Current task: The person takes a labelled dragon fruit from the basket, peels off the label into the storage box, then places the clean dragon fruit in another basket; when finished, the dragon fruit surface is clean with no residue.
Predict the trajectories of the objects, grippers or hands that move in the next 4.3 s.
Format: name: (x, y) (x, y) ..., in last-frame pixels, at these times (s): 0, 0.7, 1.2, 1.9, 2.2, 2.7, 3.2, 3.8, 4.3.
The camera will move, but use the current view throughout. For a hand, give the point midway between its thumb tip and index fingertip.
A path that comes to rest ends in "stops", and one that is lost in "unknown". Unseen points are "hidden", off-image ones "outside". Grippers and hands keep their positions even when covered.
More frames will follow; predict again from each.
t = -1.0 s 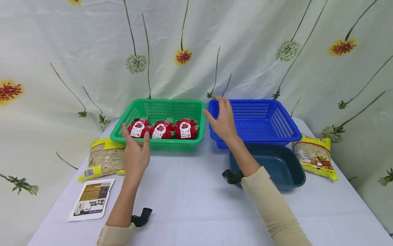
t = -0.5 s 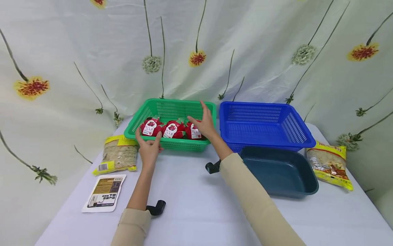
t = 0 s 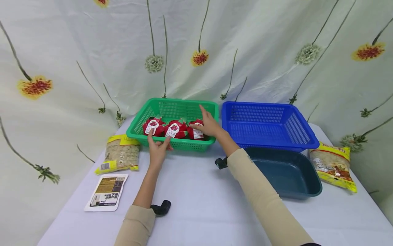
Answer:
red dragon fruit: (197, 130) (196, 130) (196, 130) (196, 130) (196, 129) (197, 125) (202, 120) (213, 179) (205, 183)
white fruit label sticker: (198, 131) (198, 131) (198, 131) (198, 131) (198, 131) (199, 124) (208, 119) (222, 182) (210, 183)
right hand: (187, 115) (184, 123) (184, 124) (184, 125) (183, 125) (186, 120) (192, 114) (201, 177) (190, 183)

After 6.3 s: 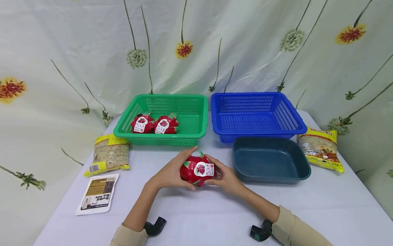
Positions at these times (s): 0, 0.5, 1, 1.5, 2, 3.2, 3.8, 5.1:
white fruit label sticker: (204, 169) (203, 170) (201, 171) (200, 171) (201, 171) (253, 162) (249, 162) (250, 163)
right hand: (197, 168) (201, 162) (199, 167) (200, 166) (201, 166) (248, 153) (241, 159) (244, 160)

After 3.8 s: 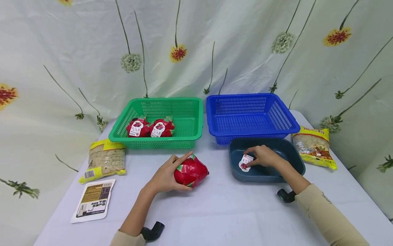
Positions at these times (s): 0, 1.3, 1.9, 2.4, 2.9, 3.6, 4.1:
red dragon fruit: (190, 172) (191, 171) (191, 174) (227, 107) (250, 99) (246, 116) (261, 119)
left hand: (184, 170) (182, 169) (182, 171) (213, 107) (239, 97) (236, 113) (250, 115)
right hand: (237, 160) (240, 160) (276, 117) (278, 122) stops

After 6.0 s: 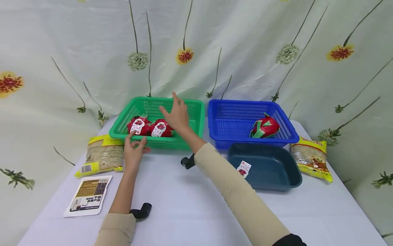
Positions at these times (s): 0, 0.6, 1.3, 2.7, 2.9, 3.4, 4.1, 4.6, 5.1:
red dragon fruit: (161, 128) (161, 128) (168, 119) (195, 189) (195, 189) (197, 188) (195, 179) (195, 178) (196, 176)
white fruit label sticker: (159, 129) (159, 129) (168, 120) (206, 189) (207, 189) (207, 189) (203, 179) (204, 178) (214, 177)
left hand: (134, 133) (133, 134) (131, 134) (132, 133) (133, 134) (189, 174) (188, 177) (189, 176) (190, 173)
right hand: (161, 100) (151, 123) (161, 113) (199, 179) (199, 179) (200, 179) (207, 172) (205, 171) (220, 168)

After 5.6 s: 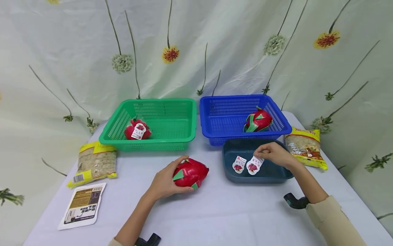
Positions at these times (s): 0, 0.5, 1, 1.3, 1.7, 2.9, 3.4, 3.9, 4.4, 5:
red dragon fruit: (190, 174) (190, 174) (190, 173) (190, 173) (189, 172) (228, 120) (233, 118) stops
left hand: (183, 172) (183, 172) (182, 171) (182, 170) (179, 166) (221, 113) (224, 111) (217, 106) (128, 105) (119, 137)
right hand: (247, 154) (242, 162) (241, 167) (245, 159) (267, 127) (269, 124) unknown

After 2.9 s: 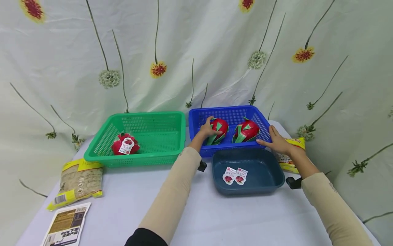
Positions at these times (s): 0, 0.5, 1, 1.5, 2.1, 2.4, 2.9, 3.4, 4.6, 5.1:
red dragon fruit: (125, 146) (125, 146) (125, 146) (125, 146) (125, 146) (125, 146) (120, 144) (127, 125) (185, 203) (172, 189)
white fruit label sticker: (127, 146) (127, 146) (127, 146) (127, 146) (127, 146) (127, 146) (124, 145) (133, 128) (191, 196) (183, 187)
left hand: (210, 124) (213, 121) (205, 117) (115, 119) (105, 151) (104, 152) (104, 153) (102, 152) stops

